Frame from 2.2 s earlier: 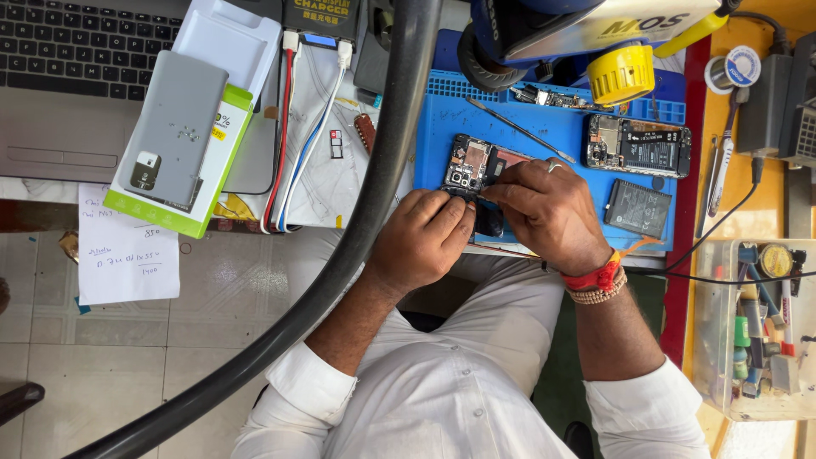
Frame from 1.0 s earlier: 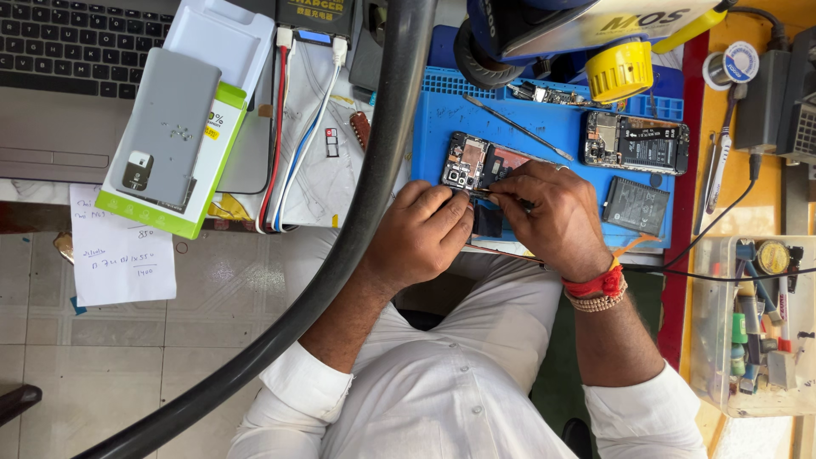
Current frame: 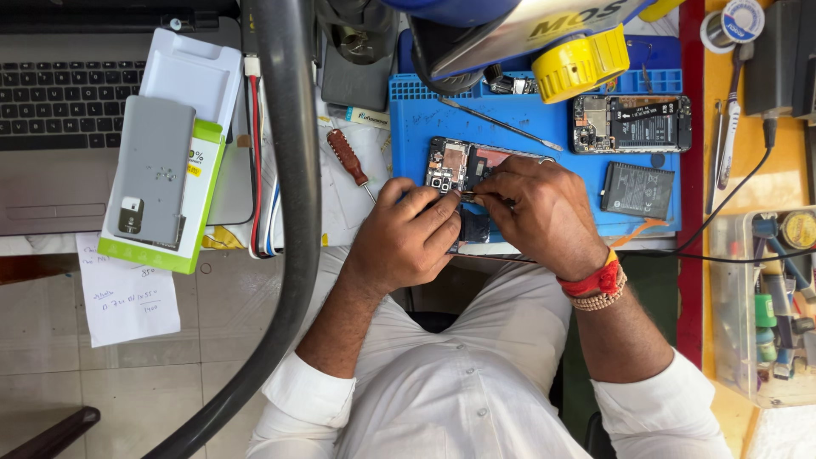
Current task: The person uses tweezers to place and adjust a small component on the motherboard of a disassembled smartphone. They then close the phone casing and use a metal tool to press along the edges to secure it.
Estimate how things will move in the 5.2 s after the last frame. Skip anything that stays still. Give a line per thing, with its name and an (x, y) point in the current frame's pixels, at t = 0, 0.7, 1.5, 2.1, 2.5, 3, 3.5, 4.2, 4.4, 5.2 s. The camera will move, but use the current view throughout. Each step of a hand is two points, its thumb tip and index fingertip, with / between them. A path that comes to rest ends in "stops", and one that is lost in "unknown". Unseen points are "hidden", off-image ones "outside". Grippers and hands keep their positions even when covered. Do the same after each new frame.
opened smartphone with red-labelled battery: (482, 171) (493, 166) (491, 164) (493, 162) (488, 161) (476, 163) (453, 172) (473, 167) (471, 167) (460, 172)
black phone casing frame with copper edge: (482, 242) (492, 238) (488, 238) (492, 237) (494, 242) (483, 247) (461, 253) (476, 250) stops
left hand: (455, 237)/(454, 219) (464, 235)/(462, 219) (466, 236)/(459, 220) (470, 228)/(462, 220) (462, 228)/(454, 224) (455, 232)/(444, 227) (435, 240)/(433, 227) (453, 234)/(450, 221) stops
right hand: (479, 200)/(481, 192) (490, 193)/(493, 190) (487, 192)/(491, 189) (489, 195)/(492, 189) (499, 208)/(475, 184) (492, 211)/(463, 184) (468, 212)/(441, 191) (485, 211)/(458, 186) (485, 209)/(460, 186) (482, 200)/(450, 183)

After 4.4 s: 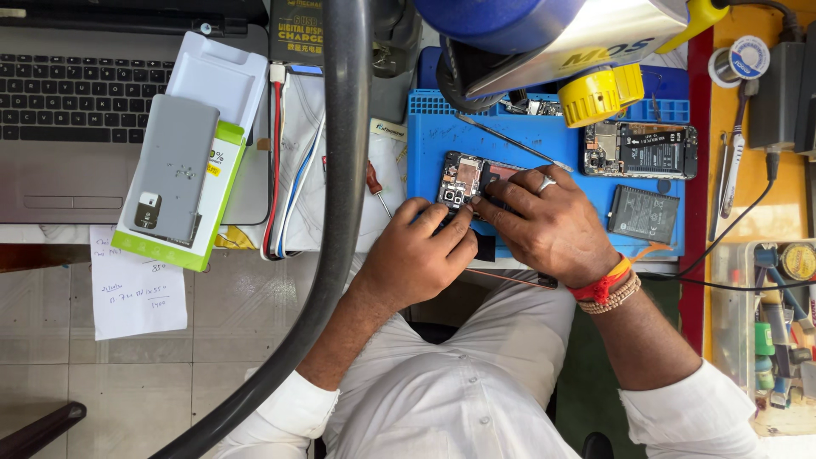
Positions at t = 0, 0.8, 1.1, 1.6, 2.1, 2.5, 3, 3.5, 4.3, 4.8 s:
opened smartphone with red-labelled battery: (488, 182) (479, 187) (479, 186) (475, 187) (478, 189) (484, 185) (476, 186) (479, 197) (501, 210) (502, 209)
black phone casing frame with copper edge: (490, 261) (490, 265) (496, 265) (493, 267) (501, 267) (503, 263) (492, 266) (492, 271) (484, 278) (486, 277)
left hand: (467, 248)/(462, 234) (465, 248)/(461, 235) (470, 251)/(468, 234) (465, 251)/(461, 236) (475, 254)/(472, 235) (478, 251)/(474, 229) (466, 251)/(462, 232) (463, 258)/(459, 239) (448, 275)/(452, 252) (448, 278)/(451, 249)
right hand: (499, 224)/(477, 200) (498, 215)/(468, 197) (501, 221)/(469, 198) (502, 238)/(489, 221) (500, 223)/(473, 205) (504, 219)/(477, 202) (497, 217)/(467, 205) (504, 206)/(481, 198) (538, 246)/(539, 177) (543, 239)/(548, 177)

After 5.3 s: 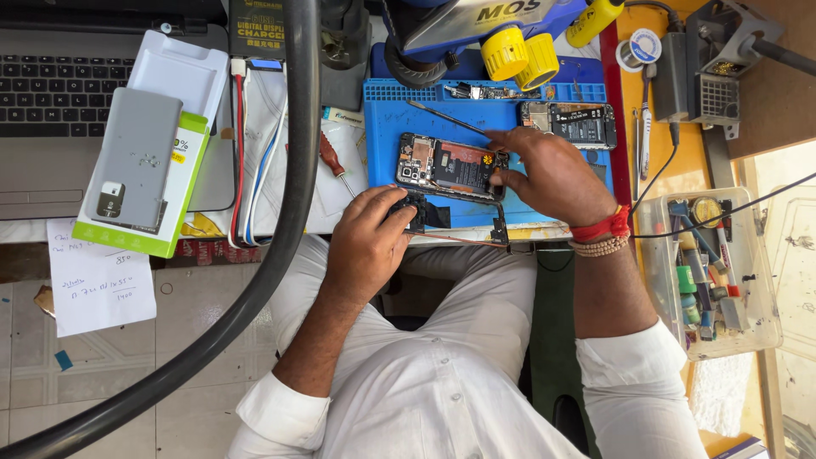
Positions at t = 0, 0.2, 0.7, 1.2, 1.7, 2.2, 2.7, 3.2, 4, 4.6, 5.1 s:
opened smartphone with red-labelled battery: (453, 168) (451, 167) (452, 170) (446, 171) (448, 175) (451, 188) (450, 186) (454, 183) (444, 220) (402, 254) (385, 265)
black phone casing frame with copper edge: (446, 228) (445, 228) (445, 230) (441, 230) (436, 234) (436, 234) (438, 229) (447, 209) (438, 226) (402, 254) (385, 265)
left hand: (407, 237)/(411, 207) (407, 236)/(411, 207) (409, 237)/(411, 208) (404, 237)/(405, 211) (401, 234)/(402, 212) (414, 231)/(386, 183) (417, 224)/(386, 180) (412, 204)/(389, 185) (404, 207)/(385, 179) (359, 216)/(352, 188) (349, 223)/(338, 197)
right hand: (489, 180)/(482, 132) (490, 179)/(482, 153) (475, 193)/(483, 138) (467, 203)/(476, 134) (469, 185)/(477, 153) (471, 199)/(481, 173) (474, 181)/(473, 175) (475, 176)/(476, 172) (467, 203)/(457, 204) (436, 245)/(427, 245) (438, 249)/(407, 248)

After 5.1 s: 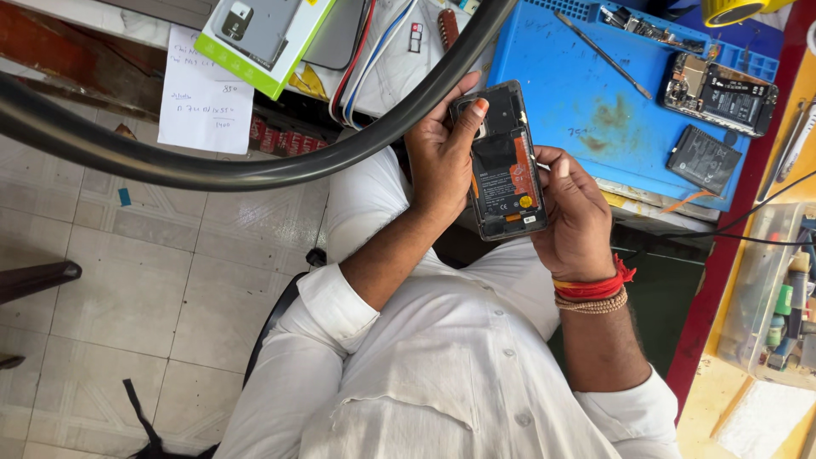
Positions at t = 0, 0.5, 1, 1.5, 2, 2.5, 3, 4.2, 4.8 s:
opened smartphone with red-labelled battery: (500, 161) (496, 164) (505, 137) (537, 101) (579, 79) (581, 91) (599, 99) (616, 112) (647, 92)
black phone casing frame with copper edge: (500, 161) (496, 164) (505, 137) (537, 101) (580, 73) (582, 84) (600, 95) (616, 112) (649, 88)
left hand: (480, 103)/(476, 74) (462, 117)/(483, 63) (474, 72)/(489, 66) (486, 33)/(517, 38) (582, 65)/(593, 21) (575, 75)/(577, 55) (599, 92)/(591, 79) (612, 109)/(610, 100) (625, 95)/(638, 61)
right hand: (566, 157)/(530, 149) (529, 187)/(517, 149) (484, 215)/(522, 156) (559, 141)/(564, 120) (617, 108)/(622, 89) (593, 101)/(609, 78) (597, 93)/(611, 84) (624, 113)/(642, 98) (659, 116)/(699, 84)

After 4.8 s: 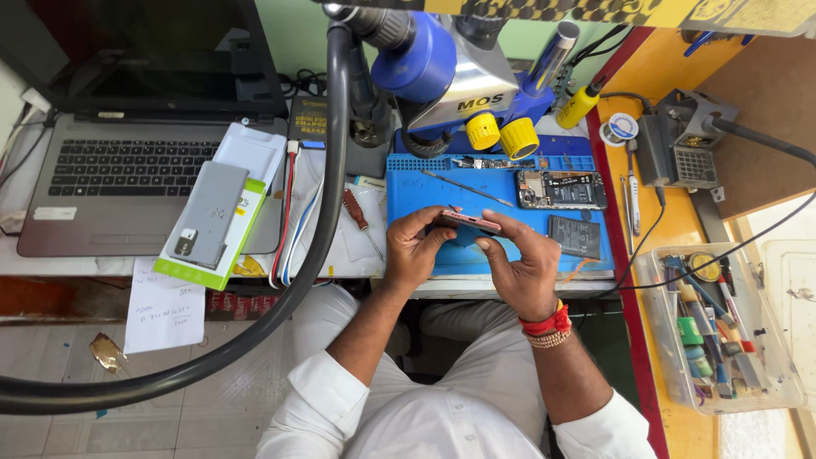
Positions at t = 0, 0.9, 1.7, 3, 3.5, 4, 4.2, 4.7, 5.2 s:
opened smartphone with red-labelled battery: (468, 224) (445, 222) (477, 240) (474, 222) (473, 224) (496, 239) (492, 236) (465, 224) (448, 216)
black phone casing frame with copper edge: (468, 222) (448, 217) (477, 238) (474, 222) (473, 224) (496, 239) (492, 236) (465, 222) (448, 212)
left hand: (459, 227)/(457, 206) (388, 209)/(392, 197) (468, 235)/(466, 221) (467, 225)/(463, 212) (473, 236)/(475, 203) (489, 241)/(485, 227) (489, 240)/(488, 217) (461, 227)/(460, 215) (446, 219)/(441, 198)
right hand: (480, 238)/(490, 215) (472, 241)/(492, 211) (483, 253)/(497, 227) (489, 232)/(495, 215) (491, 236)/(495, 218) (499, 248)/(507, 229) (498, 242)/(502, 231) (477, 233)/(478, 215) (464, 226)/(466, 201)

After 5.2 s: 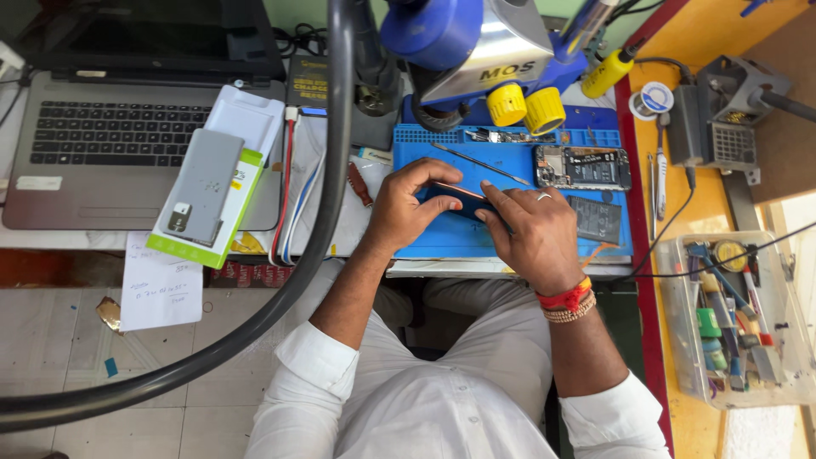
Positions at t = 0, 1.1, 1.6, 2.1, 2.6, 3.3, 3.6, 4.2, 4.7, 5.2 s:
opened smartphone with red-labelled battery: (462, 200) (471, 200) (493, 204) (479, 207) (484, 228) (469, 274) (470, 284) (468, 283) (453, 277) (433, 265)
black phone casing frame with copper edge: (462, 196) (471, 197) (493, 204) (479, 207) (484, 228) (469, 274) (470, 284) (468, 283) (451, 281) (431, 269)
left hand: (459, 203)/(454, 180) (458, 216)/(460, 187) (482, 220)/(473, 182) (480, 210)/(477, 197) (437, 197)/(468, 187) (442, 243)/(468, 244) (457, 254)/(473, 256) (454, 279)/(462, 265) (421, 256)/(427, 236) (402, 232)/(409, 220)
right hand: (479, 213)/(483, 185) (488, 208)/(494, 198) (501, 212)/(514, 197) (485, 216)/(495, 196) (480, 266)/(487, 269) (503, 259)/(493, 244) (491, 255)/(479, 255) (466, 304)/(485, 273) (440, 324)/(492, 260) (453, 302)/(467, 275)

